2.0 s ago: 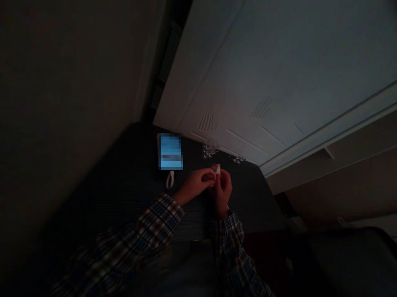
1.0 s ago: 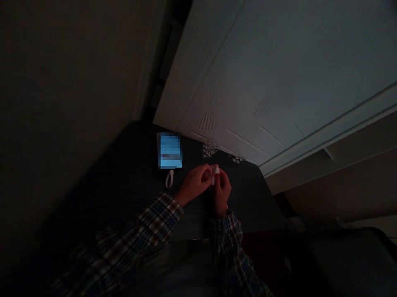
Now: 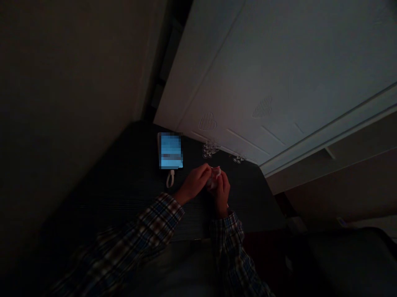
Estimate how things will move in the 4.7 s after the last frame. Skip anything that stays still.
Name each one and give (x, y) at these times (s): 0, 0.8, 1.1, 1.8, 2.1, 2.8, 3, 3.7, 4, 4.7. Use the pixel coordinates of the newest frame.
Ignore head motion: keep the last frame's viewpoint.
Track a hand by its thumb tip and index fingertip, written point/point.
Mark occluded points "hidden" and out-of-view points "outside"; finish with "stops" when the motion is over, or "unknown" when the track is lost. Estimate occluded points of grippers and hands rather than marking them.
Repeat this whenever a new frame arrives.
left hand: (211, 171)/(212, 178) (212, 176)/(221, 168) (210, 178)/(222, 173) (214, 183)/(220, 172) (215, 186)/(222, 173) (216, 180)/(222, 174) (215, 179)/(220, 173) (217, 176)/(218, 175) (216, 174)/(218, 174) (216, 175)/(218, 171)
right hand: (221, 176)/(215, 171) (223, 174)/(217, 178) (223, 175)/(217, 176) (226, 176)/(218, 180) (228, 177)/(218, 182) (227, 178)/(223, 173) (226, 177)/(223, 173) (219, 176)/(216, 176) (214, 178)/(216, 179) (213, 179)/(213, 179)

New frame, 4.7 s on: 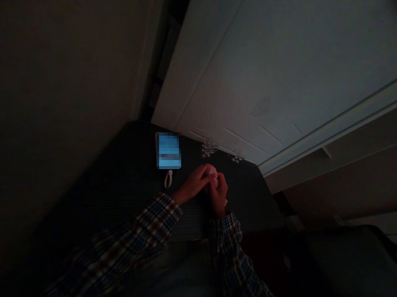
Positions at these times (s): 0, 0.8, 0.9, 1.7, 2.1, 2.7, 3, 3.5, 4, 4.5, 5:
pink and white striped cloth: (212, 173) (211, 177) (211, 177) (209, 178) (210, 176) (209, 175) (210, 176) (212, 179) (213, 179) (216, 179) (225, 176)
left hand: (215, 175)/(216, 171) (210, 169)/(212, 172) (211, 169)/(213, 173) (209, 169)/(206, 175) (208, 168)/(209, 170) (211, 172)/(210, 174) (212, 172)/(213, 168) (213, 174)/(213, 170) (213, 177)/(212, 170) (213, 181)/(212, 172) (219, 177)/(218, 170)
right hand: (211, 179)/(211, 178) (216, 178)/(212, 178) (217, 178)/(212, 178) (213, 178)/(210, 170) (212, 177)/(209, 175) (211, 178)/(209, 178) (211, 178)/(213, 176) (212, 178)/(211, 173) (214, 179)/(211, 173) (218, 181)/(215, 174) (229, 176)/(223, 175)

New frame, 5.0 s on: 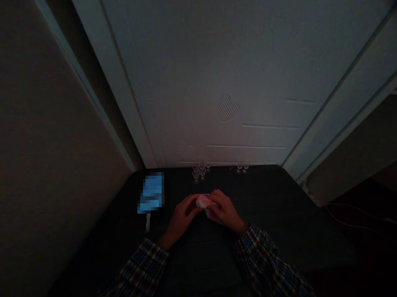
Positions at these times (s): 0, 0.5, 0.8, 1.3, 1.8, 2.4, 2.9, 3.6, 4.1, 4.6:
pink and white striped cloth: (205, 204) (203, 201) (202, 200) (199, 201) (195, 201) (198, 202) (201, 205) (197, 202) (202, 203) (201, 204)
left hand: (202, 206)/(203, 196) (204, 205)/(202, 193) (201, 209)/(199, 195) (197, 201)/(197, 192) (192, 197)/(198, 193) (196, 199)/(198, 193) stops
right hand: (208, 204)/(204, 203) (207, 203)/(204, 202) (206, 203)/(204, 203) (202, 204)/(199, 202) (197, 207)/(194, 205) (199, 199)/(199, 203) (202, 198)/(201, 204) (196, 206)/(197, 201) (201, 200)/(201, 201) (200, 199)/(200, 201)

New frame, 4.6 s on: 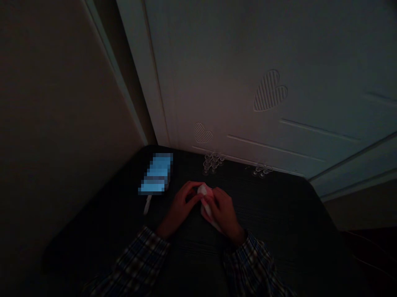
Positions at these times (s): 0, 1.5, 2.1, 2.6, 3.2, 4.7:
left hand: (202, 195)/(204, 186) (200, 191)/(204, 194) (205, 198)/(204, 186) (203, 198)/(205, 192) (204, 197)/(202, 186) (203, 196)/(203, 198)
right hand: (206, 197)/(206, 198) (205, 200)/(203, 197) (210, 197)/(208, 197) (209, 198)/(207, 199) (211, 196)/(211, 202) (215, 193)/(213, 197)

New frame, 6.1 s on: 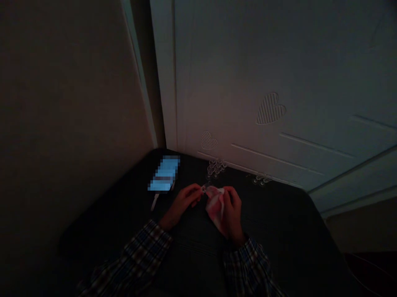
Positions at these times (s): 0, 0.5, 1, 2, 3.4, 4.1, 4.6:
pink and white striped cloth: (216, 206) (214, 206) (209, 210) (224, 198) (209, 194) (203, 203) (203, 201)
small clear stemmed glass: (207, 185) (206, 187) (207, 187) (199, 179) (205, 193) (205, 196) (205, 192)
left hand: (203, 190)/(204, 194) (203, 192)/(205, 195) (202, 192)/(203, 193) (195, 185)/(196, 188) (204, 197)/(204, 198) (205, 198)/(204, 199) (204, 197)/(204, 188)
right hand: (227, 193)/(221, 194) (227, 192)/(221, 193) (218, 196)/(215, 192) (250, 188)/(244, 193) (214, 201)/(211, 195) (212, 199)/(209, 195) (219, 194)/(215, 191)

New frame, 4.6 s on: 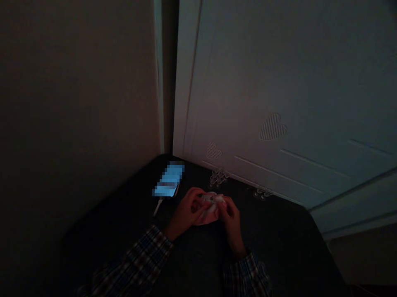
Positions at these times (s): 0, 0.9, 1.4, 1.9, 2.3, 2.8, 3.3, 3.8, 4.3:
pink and white striped cloth: (206, 209) (206, 211) (200, 217) (198, 220) (198, 218) (201, 216) (199, 217) (211, 206) (209, 207)
small clear stemmed glass: (208, 200) (209, 198) (203, 203) (202, 206) (202, 205) (205, 204) (204, 206) (209, 200) (208, 200)
left hand: (207, 204)/(207, 195) (205, 203)/(206, 194) (196, 194)/(202, 196) (195, 197)/(196, 207) (196, 198)/(193, 208) (201, 205)/(198, 214) (201, 202)/(199, 211) (204, 201)/(204, 205) (205, 204)/(207, 203)
right hand: (222, 203)/(218, 199) (220, 204)/(218, 201) (211, 212)/(209, 204) (208, 217)/(205, 211) (211, 216)/(206, 210) (212, 211)/(208, 207) (211, 211)/(207, 207) (224, 203)/(219, 197) (219, 208)/(212, 200)

